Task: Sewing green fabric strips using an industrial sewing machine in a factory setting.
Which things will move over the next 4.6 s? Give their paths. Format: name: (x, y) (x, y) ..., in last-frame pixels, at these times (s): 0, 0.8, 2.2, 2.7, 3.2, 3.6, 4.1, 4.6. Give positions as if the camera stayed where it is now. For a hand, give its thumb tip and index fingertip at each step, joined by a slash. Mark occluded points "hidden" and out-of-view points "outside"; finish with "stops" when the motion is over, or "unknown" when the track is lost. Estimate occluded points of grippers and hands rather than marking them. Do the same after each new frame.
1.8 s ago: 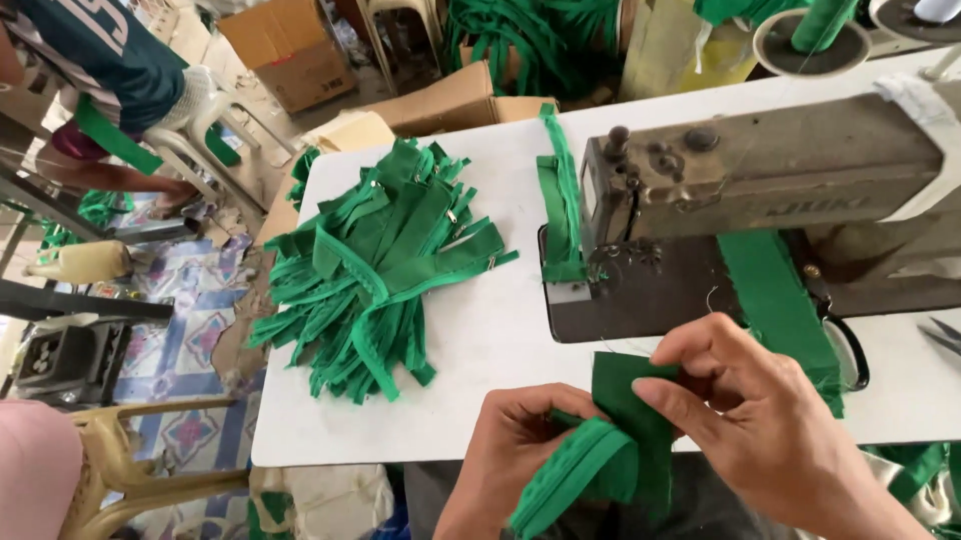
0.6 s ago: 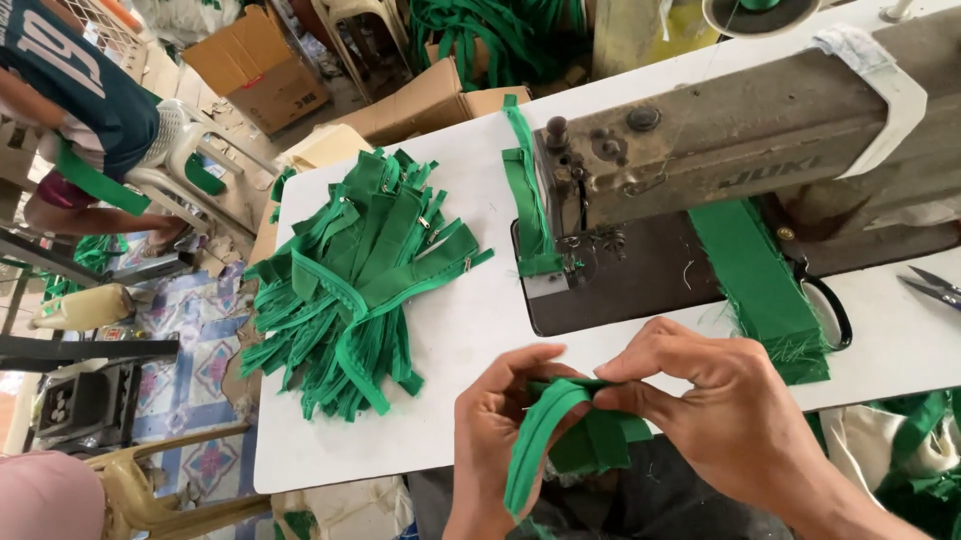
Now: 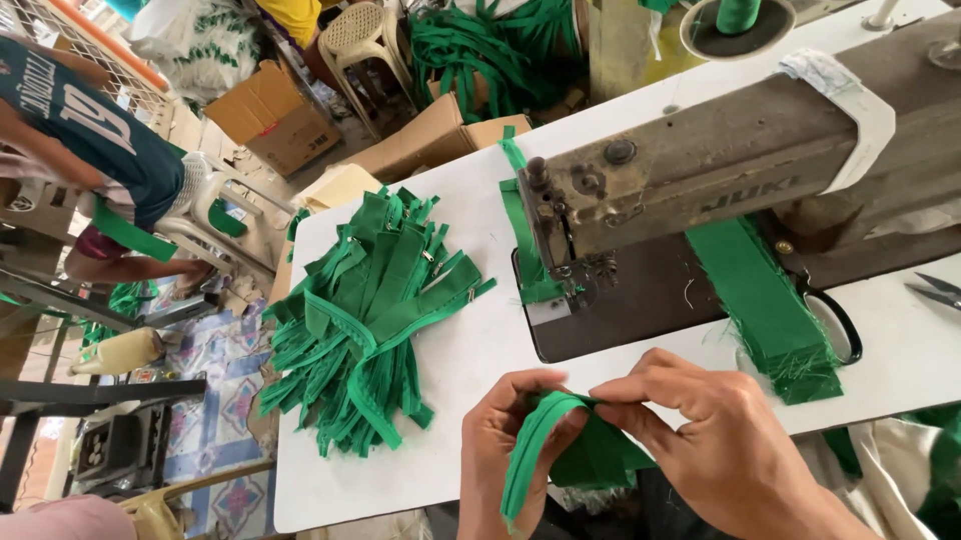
green zipper with attached fabric strip: (550, 426) (532, 393) (571, 423) (566, 396) (586, 393) (579, 403) (577, 429) (578, 389)
plain green fabric strip: (604, 453) (553, 448) (578, 480) (567, 446) (590, 438) (579, 448) (557, 468) (557, 459)
left hand: (583, 413)/(560, 378) (513, 365)/(502, 362) (553, 358)/(528, 352) (565, 365)/(539, 355) (573, 344)/(554, 329) (580, 372)/(556, 352) (590, 411)/(577, 330) (573, 408)/(584, 350)
right hand: (609, 411)/(594, 400) (598, 465)/(576, 438) (622, 539)/(613, 505) (625, 434)/(627, 409) (592, 347)/(594, 324) (590, 341)/(587, 336) (582, 383)/(583, 350) (604, 355)/(584, 305)

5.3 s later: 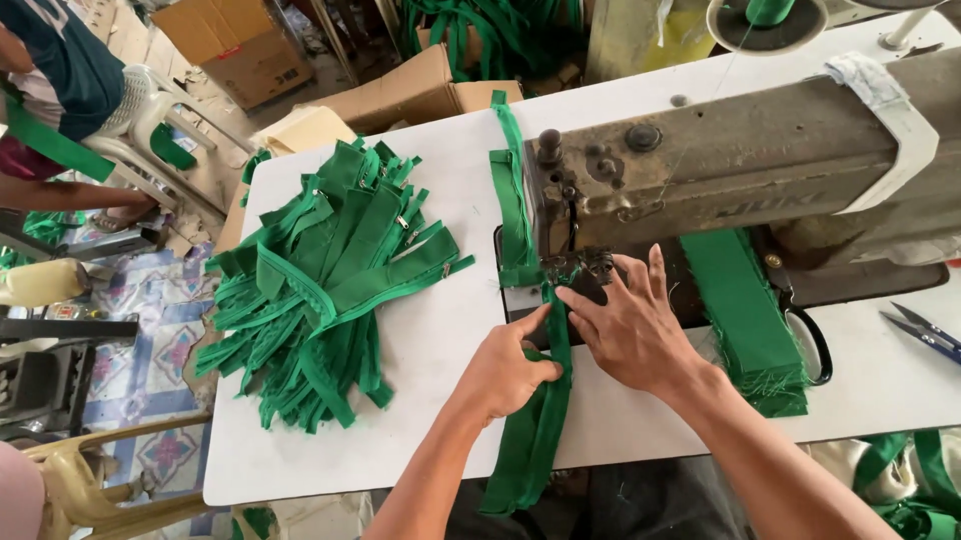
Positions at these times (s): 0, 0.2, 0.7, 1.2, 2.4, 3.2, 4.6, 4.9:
green zipper with attached fabric strip: (544, 397) (545, 394) (546, 398) (545, 399) (530, 402) (523, 400) (548, 397) (532, 395)
plain green fabric strip: (522, 435) (525, 429) (525, 434) (523, 433) (509, 432) (502, 428) (538, 427) (521, 425)
left hand: (558, 382)/(547, 318) (558, 379)/(545, 312) (555, 379)/(544, 310) (560, 376)/(545, 306) (552, 353)/(540, 287) (535, 343)/(539, 282) (554, 334)/(541, 294) (548, 341)/(539, 281)
right hand: (575, 317)/(569, 298) (575, 321)/(563, 294) (577, 322)/(568, 291) (572, 335)/(568, 309) (554, 350)/(551, 311) (551, 349)/(552, 316) (587, 355)/(574, 329) (562, 341)/(553, 324)

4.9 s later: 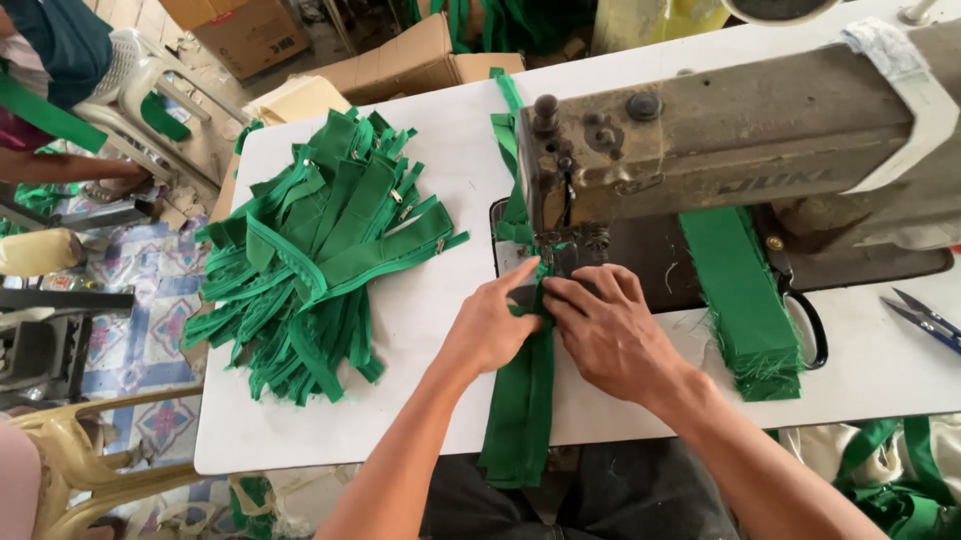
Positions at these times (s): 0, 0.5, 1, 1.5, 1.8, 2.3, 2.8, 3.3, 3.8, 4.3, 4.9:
green zipper with attached fabric strip: (526, 375) (508, 373) (524, 359) (542, 372) (545, 372) (549, 368) (550, 369) (552, 373) (564, 366) (519, 361) (537, 371)
plain green fabric strip: (514, 405) (489, 405) (514, 394) (528, 404) (531, 400) (535, 395) (540, 395) (543, 399) (585, 395) (746, 509) (672, 446)
green zipper panel with fabric on both sides: (509, 158) (505, 161) (508, 156) (508, 156) (508, 156) (508, 156) (508, 156) (508, 156) (508, 156) (508, 156) (530, 92)
left hand: (543, 321)/(536, 260) (534, 319)/(532, 260) (540, 314)/(522, 254) (549, 300)/(522, 257) (547, 298)/(524, 267) (542, 296)/(524, 271) (551, 299)/(536, 284) (550, 306)/(543, 299) (543, 305)/(544, 308) (513, 316)/(510, 292) (525, 228)/(544, 193)
right hand: (558, 322)/(549, 304) (579, 218)/(584, 199) (574, 325)/(570, 309) (570, 331)/(566, 305) (570, 320)/(563, 302) (577, 318)/(559, 320) (577, 302)/(561, 298) (578, 305)/(560, 302) (591, 335)/(597, 315) (844, 523)/(819, 533) (538, 404)/(546, 357)

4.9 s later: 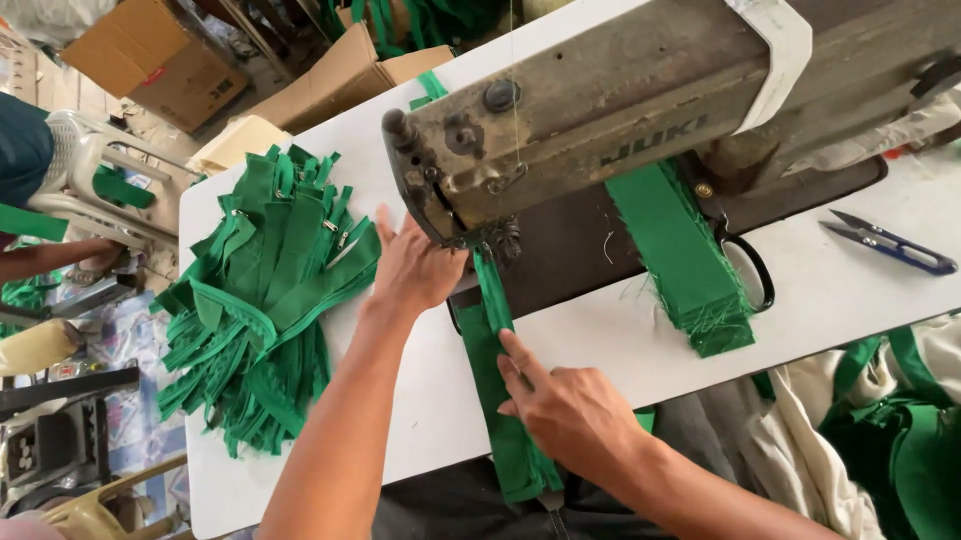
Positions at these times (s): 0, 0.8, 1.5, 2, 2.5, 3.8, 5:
green zipper with attached fabric strip: (497, 375) (501, 359) (490, 354) (490, 354) (490, 354) (496, 368) (509, 365)
plain green fabric strip: (643, 422) (608, 413) (579, 406) hidden hidden (547, 401) (541, 393)
green zipper panel with fabric on both sides: (426, 99) (417, 132) (418, 142) stops
left hand: (461, 233)/(473, 193) (456, 218)/(455, 166) (564, 417)/(551, 434) (536, 467)/(539, 438) (567, 462)/(573, 451) (517, 449)/(523, 413) (498, 327)/(487, 299)
right hand: (507, 406)/(506, 358) (513, 396)/(513, 343) (566, 369)/(540, 351) (545, 441)/(555, 481) unknown

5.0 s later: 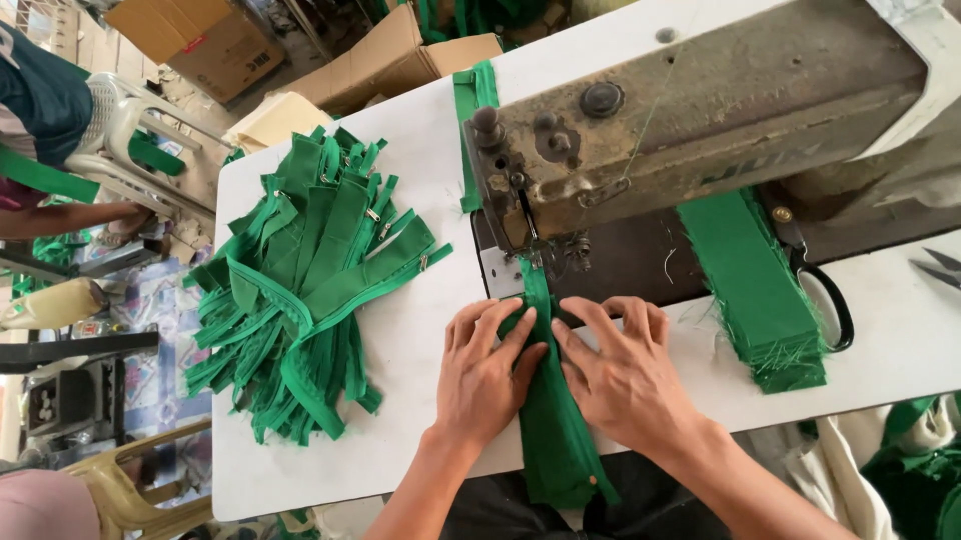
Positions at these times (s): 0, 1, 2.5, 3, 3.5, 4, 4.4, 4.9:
left hand: (543, 344)/(533, 312) (539, 348)/(531, 324) (528, 348)/(525, 318) (528, 349)/(524, 317) (528, 355)/(558, 327) (521, 348)/(539, 324) stops
right hand: (561, 359)/(559, 331) (573, 367)/(572, 323) (573, 407)/(558, 324) (565, 409)/(565, 325) (566, 408)/(568, 337) (562, 396)/(559, 315) stops

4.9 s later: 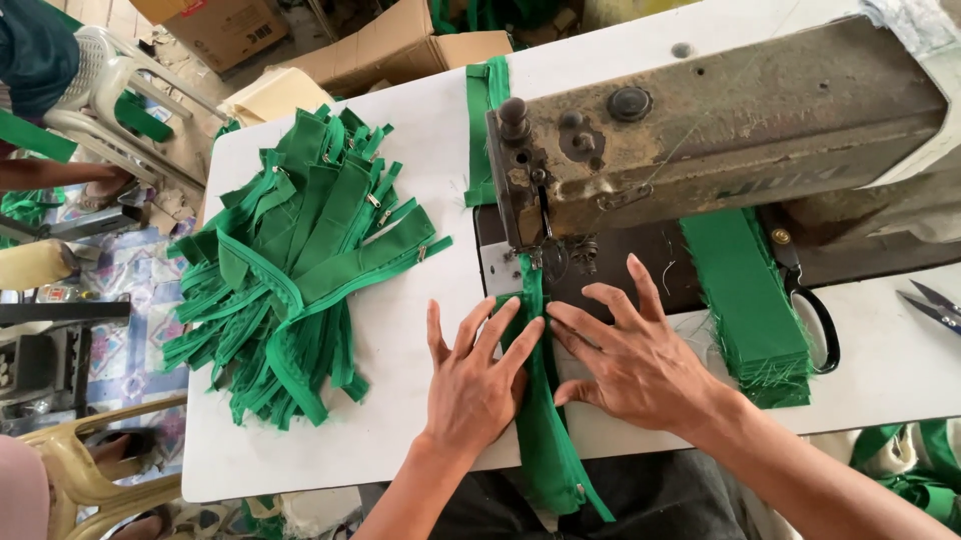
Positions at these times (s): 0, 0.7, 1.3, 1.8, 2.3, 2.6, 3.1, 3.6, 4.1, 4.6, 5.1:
green zipper with attached fabric strip: (541, 393) (541, 392) (538, 389) (537, 377) (530, 355) (530, 365) (529, 368) (528, 377) (532, 373) stops
plain green fabric strip: hidden (572, 428) (570, 427) (570, 414) (563, 415) (562, 417) (562, 414) (561, 413) (561, 410) stops
left hand: (513, 348)/(538, 319) (520, 351)/(537, 313) (527, 353)/(539, 301) (552, 346)/(536, 307) (532, 372)/(532, 373) (542, 361)/(537, 357) (540, 347)/(533, 285) (538, 344)/(531, 285) (541, 343)/(531, 283) (540, 335)/(530, 281) (541, 335)/(530, 278)
right hand: (552, 402)/(558, 322) (552, 399)/(558, 313) (548, 398)/(557, 309) (550, 374)/(553, 296) (550, 370)/(556, 293) (554, 371)/(551, 290) (554, 378)/(550, 288) (552, 374)/(547, 283) (553, 366)/(548, 285) stops

